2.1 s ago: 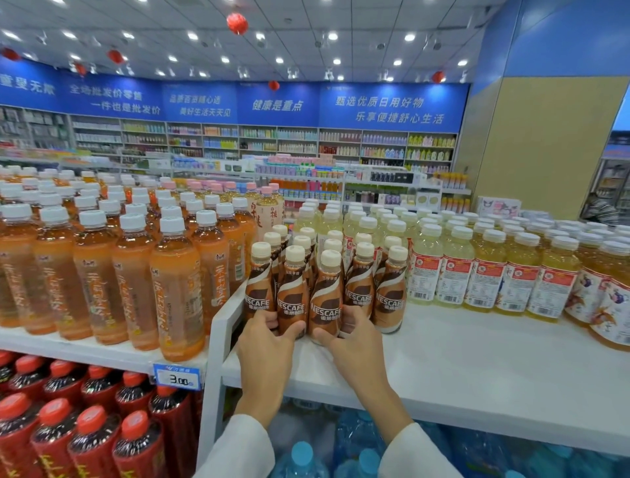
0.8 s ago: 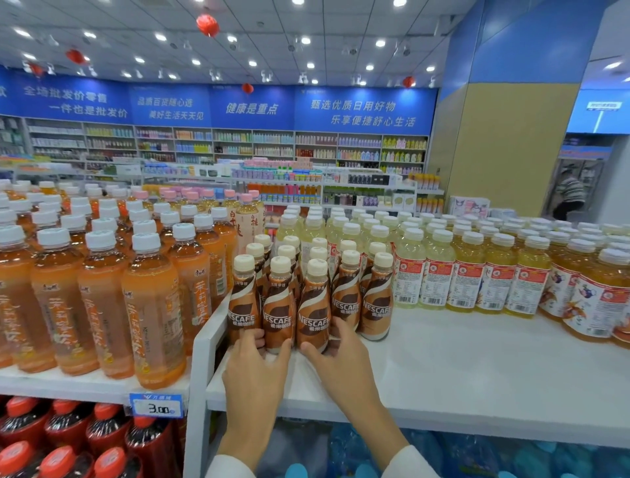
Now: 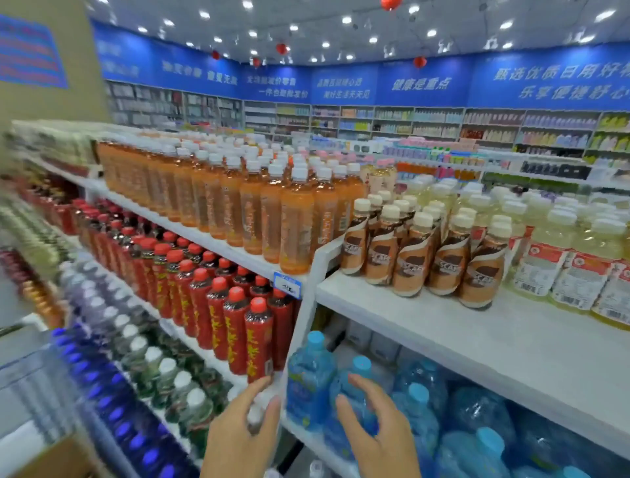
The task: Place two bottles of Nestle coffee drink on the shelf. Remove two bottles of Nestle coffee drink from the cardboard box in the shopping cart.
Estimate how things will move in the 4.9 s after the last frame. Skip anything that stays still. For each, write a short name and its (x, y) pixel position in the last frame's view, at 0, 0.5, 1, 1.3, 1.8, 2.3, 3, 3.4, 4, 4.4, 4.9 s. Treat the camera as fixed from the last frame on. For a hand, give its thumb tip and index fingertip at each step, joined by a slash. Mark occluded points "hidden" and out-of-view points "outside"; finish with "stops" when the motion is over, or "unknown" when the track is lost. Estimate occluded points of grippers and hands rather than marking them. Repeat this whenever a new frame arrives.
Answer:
brown Nescafe coffee bottle: hidden hidden outside outside outside outside outside outside outside outside (156, 455)
left hand: (275, 411)/(271, 388) outside outside outside outside outside outside unknown
right hand: (324, 408)/(333, 386) outside outside outside outside outside outside outside outside outside (130, 455)/(149, 446)

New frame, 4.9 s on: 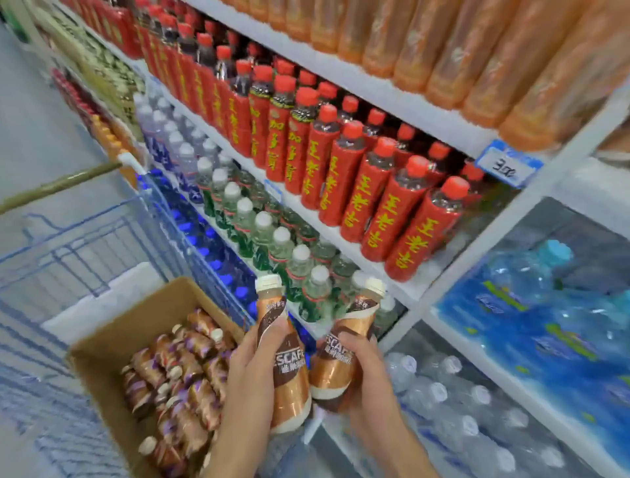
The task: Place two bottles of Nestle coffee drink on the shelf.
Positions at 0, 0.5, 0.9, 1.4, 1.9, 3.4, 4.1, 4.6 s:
brown Nescafe coffee bottle: (282, 357) outside outside outside outside outside outside outside
brown Nescafe coffee bottle: (345, 342) outside outside outside outside outside outside outside
left hand: (286, 322)/(296, 325) outside outside outside outside outside outside outside
right hand: (332, 344)/(328, 329) outside outside outside outside outside outside outside

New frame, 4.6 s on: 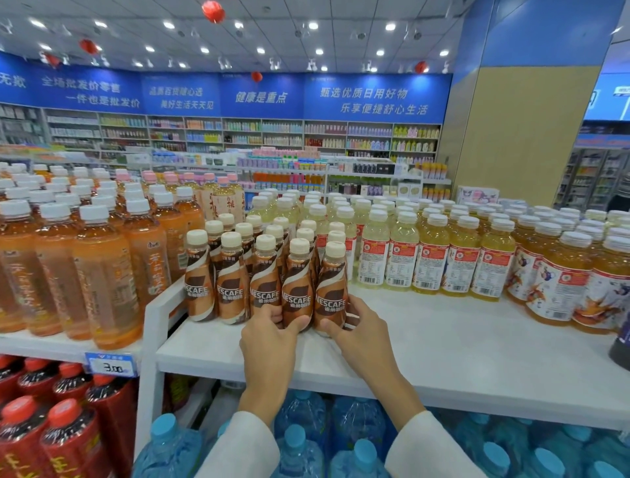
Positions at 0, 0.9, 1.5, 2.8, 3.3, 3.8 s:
left hand: (306, 313)/(284, 309) (305, 314)/(282, 312) (299, 315)/(283, 310) (209, 298)/(191, 269) (208, 300)/(188, 268) (151, 427)/(145, 403)
right hand: (320, 319)/(335, 293) (351, 280)/(356, 275) (349, 254)/(325, 258) (321, 317)/(343, 287) (319, 318)/(345, 290) (290, 410)/(298, 374)

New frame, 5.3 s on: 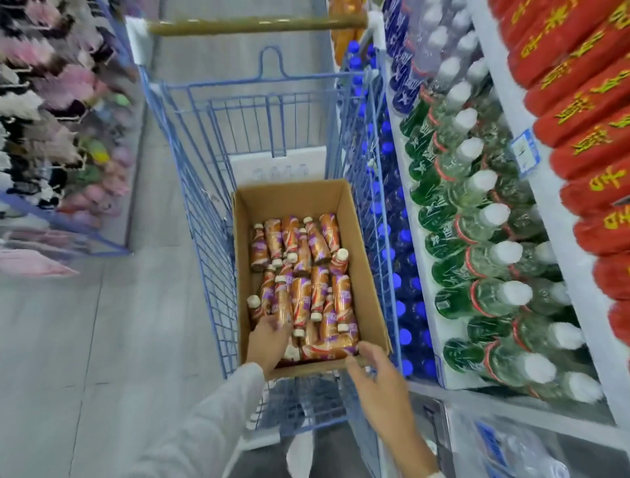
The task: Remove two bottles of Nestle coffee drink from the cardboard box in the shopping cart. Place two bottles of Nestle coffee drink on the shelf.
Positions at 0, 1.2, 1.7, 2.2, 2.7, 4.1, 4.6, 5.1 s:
purple-label Nescafe coffee bottle: (282, 304) (275, 303) (258, 322) (257, 325) (269, 322) (380, 321) outside hidden
purple-label Nescafe coffee bottle: (339, 262) (339, 262) (339, 262) (336, 260) (333, 257) (487, 358) hidden hidden
left hand: (290, 320)/(279, 316) (290, 316)/(276, 314) (277, 343)/(255, 332) (278, 346)/(256, 335) (291, 341)/(267, 331) (397, 382)/(374, 317) outside unknown
right hand: (347, 353)/(355, 339) (334, 311)/(339, 303) (302, 290)/(301, 278) (309, 249)/(311, 238) (331, 265)/(333, 250) (454, 328)/(472, 318) outside unknown

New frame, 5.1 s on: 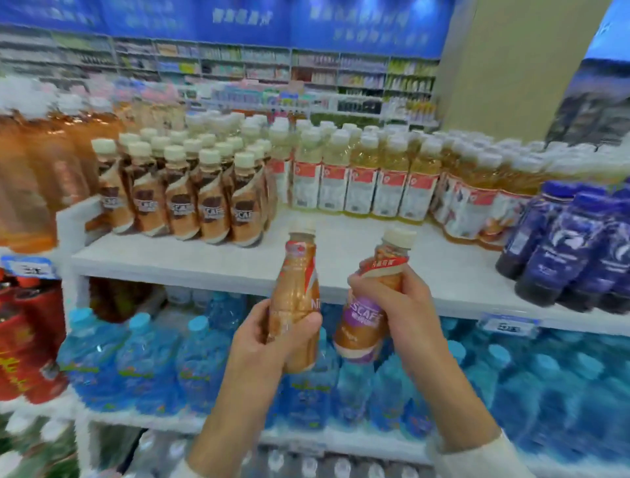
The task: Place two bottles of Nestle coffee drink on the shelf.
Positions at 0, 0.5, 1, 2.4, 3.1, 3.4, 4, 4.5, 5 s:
purple-label Nescafe coffee bottle: (296, 299) (315, 212) (314, 221) (318, 222) (309, 188) stops
purple-label Nescafe coffee bottle: (372, 298) (369, 221) (361, 228) (355, 228) (337, 191) stops
left hand: (327, 327)/(304, 306) (336, 237)/(313, 214) (336, 256)/(309, 224) (333, 258)/(308, 226) (320, 214)/(305, 201) (320, 210)/(306, 200) (320, 209)/(305, 198) (314, 222)/(298, 210) (276, 275)/(274, 258)
right hand: (351, 283)/(358, 272) (346, 210)/(359, 196) (340, 256)/(363, 226) (341, 258)/(365, 235) (326, 215)/(341, 200) (324, 210)/(339, 195) (324, 209)/(340, 191) (330, 225)/(346, 207) (340, 278)/(343, 259)

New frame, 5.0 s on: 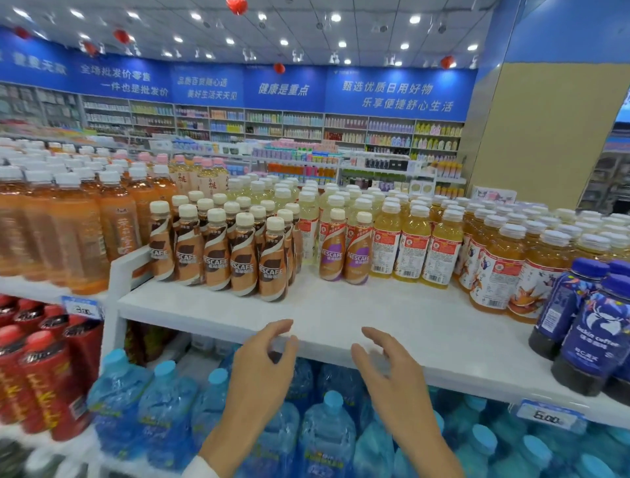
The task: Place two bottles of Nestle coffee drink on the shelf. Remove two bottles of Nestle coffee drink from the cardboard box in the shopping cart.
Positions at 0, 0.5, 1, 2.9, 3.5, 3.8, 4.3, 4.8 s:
left hand: (293, 336)/(293, 319) outside outside outside outside outside outside outside
right hand: (356, 345)/(360, 324) outside outside outside outside outside outside outside

